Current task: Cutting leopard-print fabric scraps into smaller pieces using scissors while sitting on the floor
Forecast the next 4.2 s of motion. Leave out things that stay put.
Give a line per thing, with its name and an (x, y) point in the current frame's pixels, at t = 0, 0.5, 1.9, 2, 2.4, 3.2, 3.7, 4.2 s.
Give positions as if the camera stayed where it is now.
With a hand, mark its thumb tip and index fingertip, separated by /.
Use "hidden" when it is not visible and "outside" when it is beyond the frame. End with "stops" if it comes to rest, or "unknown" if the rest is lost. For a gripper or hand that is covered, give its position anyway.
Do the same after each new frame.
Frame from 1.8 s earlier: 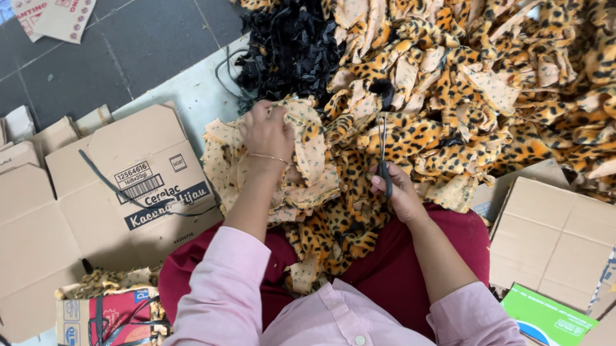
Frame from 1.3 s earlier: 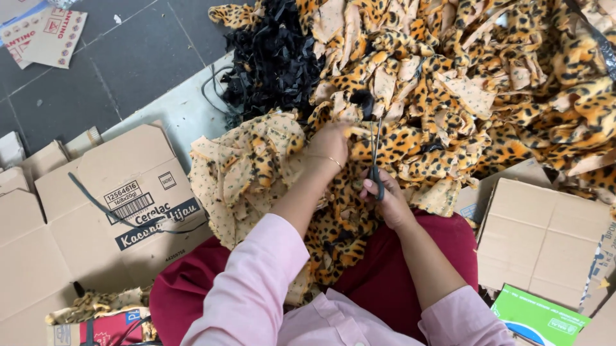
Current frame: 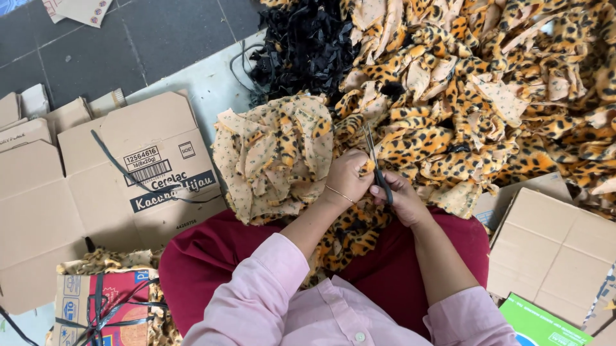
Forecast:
black-handled scissors: (377, 169) (371, 174) (384, 165) (383, 165) (400, 157) (391, 164) (399, 171) (402, 161)
small leopard-print fabric scrap: (366, 168) (364, 176) (308, 128) (308, 122) hidden hidden hidden hidden
long leopard-print scrap with beige backing: hidden hidden hidden hidden hidden (377, 114) (393, 156) (374, 110)
left hand: (368, 171)/(364, 171) (364, 181)/(357, 181) (324, 137)/(299, 124) (296, 132)/(276, 109) (340, 147)/(341, 129) (356, 109)/(365, 102) (400, 154)/(389, 129) (376, 103)/(369, 95)
right hand: (369, 189)/(369, 185) (365, 196)/(366, 190) (372, 182)/(371, 176) (373, 181)/(371, 175) (384, 168)/(383, 163) (382, 180)/(375, 171) (388, 174)/(381, 168) (393, 166)/(385, 167)

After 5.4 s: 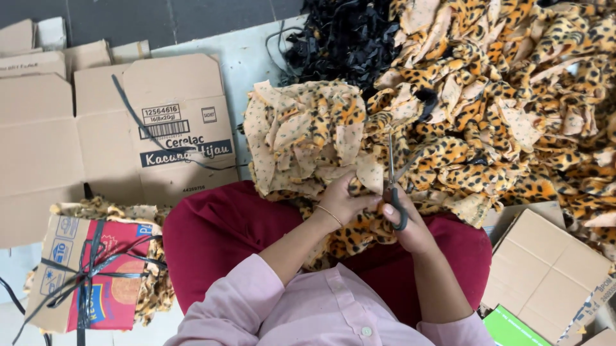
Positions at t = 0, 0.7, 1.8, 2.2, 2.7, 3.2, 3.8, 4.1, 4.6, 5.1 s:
black-handled scissors: (393, 188) (377, 187) (353, 243) (355, 227) (343, 223) (343, 220) (337, 222) (336, 223) (337, 228) (340, 227)
long leopard-print scrap with beige backing: (369, 175) (348, 181) (324, 176) (329, 184) (321, 186) (326, 190) (321, 194) (319, 194) (325, 203) (328, 205)
left hand: (381, 199)/(372, 174) (354, 196)/(349, 185) (319, 174)/(312, 169) (320, 190)/(321, 158) (333, 196)/(325, 187) (336, 198)/(326, 191) (333, 207)/(321, 198) (329, 207)/(321, 195) (338, 222)/(333, 205) (336, 227)/(334, 211)
right hand: (383, 203)/(373, 180) (347, 208)/(364, 186) (351, 279)/(341, 252) (350, 260)/(340, 232) (339, 247)/(330, 224) (338, 245)/(334, 230) (333, 246)/(331, 234) (330, 250)/(330, 236) (330, 255)/(331, 245) (336, 250)/(336, 243)

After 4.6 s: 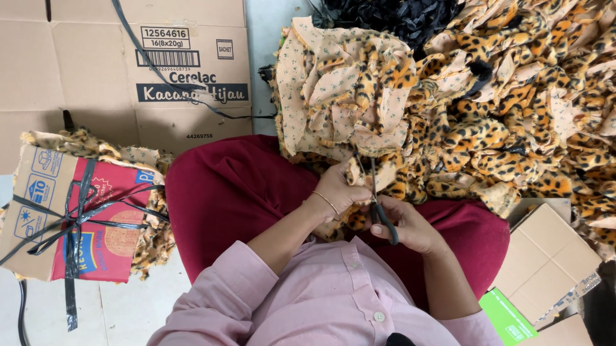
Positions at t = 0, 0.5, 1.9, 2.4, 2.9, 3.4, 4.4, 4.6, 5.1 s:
black-handled scissors: (375, 202) (377, 201) (372, 206) (382, 200) (383, 170) (382, 157) (401, 159) (403, 163) (406, 166)
long leopard-print scrap with beige backing: (364, 174) (365, 176) (363, 183) (360, 182) (356, 136) (360, 133) (331, 82) (326, 75) (327, 43)
left hand: (375, 196)/(373, 177) (370, 200)/(371, 183) (364, 218)/(366, 200) (364, 212)/(368, 193) (382, 159)/(371, 157) (373, 153)/(364, 152) (341, 96)/(338, 79) (328, 99)/(337, 77) (307, 56)/(334, 6)
right hand: (366, 229)/(364, 219) (372, 225)/(368, 217) (363, 236)/(367, 223) (378, 234)/(372, 217) (370, 200)/(372, 186) (369, 185)/(370, 176) (395, 179)/(387, 176) (395, 181)/(388, 177) (396, 186)/(390, 180)

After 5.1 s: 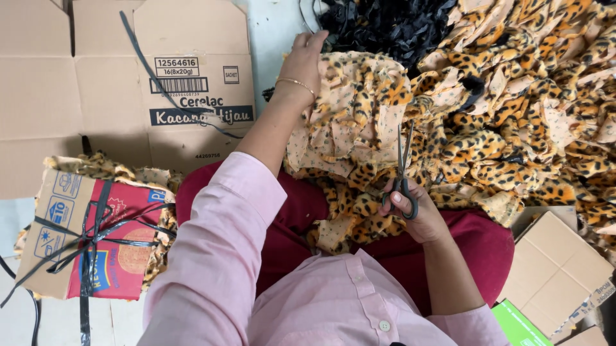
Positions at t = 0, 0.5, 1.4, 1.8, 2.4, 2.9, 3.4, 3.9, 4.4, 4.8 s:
black-handled scissors: (401, 176) (400, 177) (404, 200) (375, 202) (381, 200) (380, 199) (378, 201) (380, 201) (391, 198) (377, 227)
long leopard-print scrap with beige backing: (321, 65) (317, 74) (316, 84) stops
narrow leopard-print fabric scrap: hidden hidden (356, 150) (349, 160) (365, 171) (367, 178) (368, 181) (368, 185) (354, 173) (340, 179)
left hand: (304, 78)/(326, 32) (321, 97)/(311, 85) (359, 144)/(353, 128) (338, 148)/(352, 131) (369, 170)/(369, 168) (373, 184)/(369, 180) (373, 190)/(368, 186) (375, 195)/(372, 192) (367, 173)/(354, 166) (337, 169)/(350, 163)
right hand: (393, 196)/(387, 190) (391, 194)/(384, 190) (404, 232)/(388, 213) (376, 228)/(364, 220) (376, 224)/(368, 212) (368, 230)/(371, 215) (369, 232)/(374, 216) (367, 230)/(374, 215) (388, 226)/(373, 214) (392, 251)/(374, 248)

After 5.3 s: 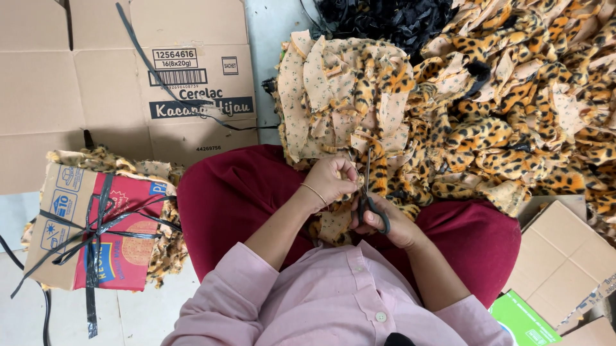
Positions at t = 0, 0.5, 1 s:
black-handled scissors: (366, 195) (365, 190) (382, 187)
narrow leopard-print fabric scrap: (354, 177) (353, 179) (342, 125)
left hand: (357, 186)/(357, 177) (352, 186)/(356, 176) (340, 135)/(348, 110)
right hand: (362, 214)/(350, 209) (353, 218)/(356, 211) (375, 205)/(367, 202)

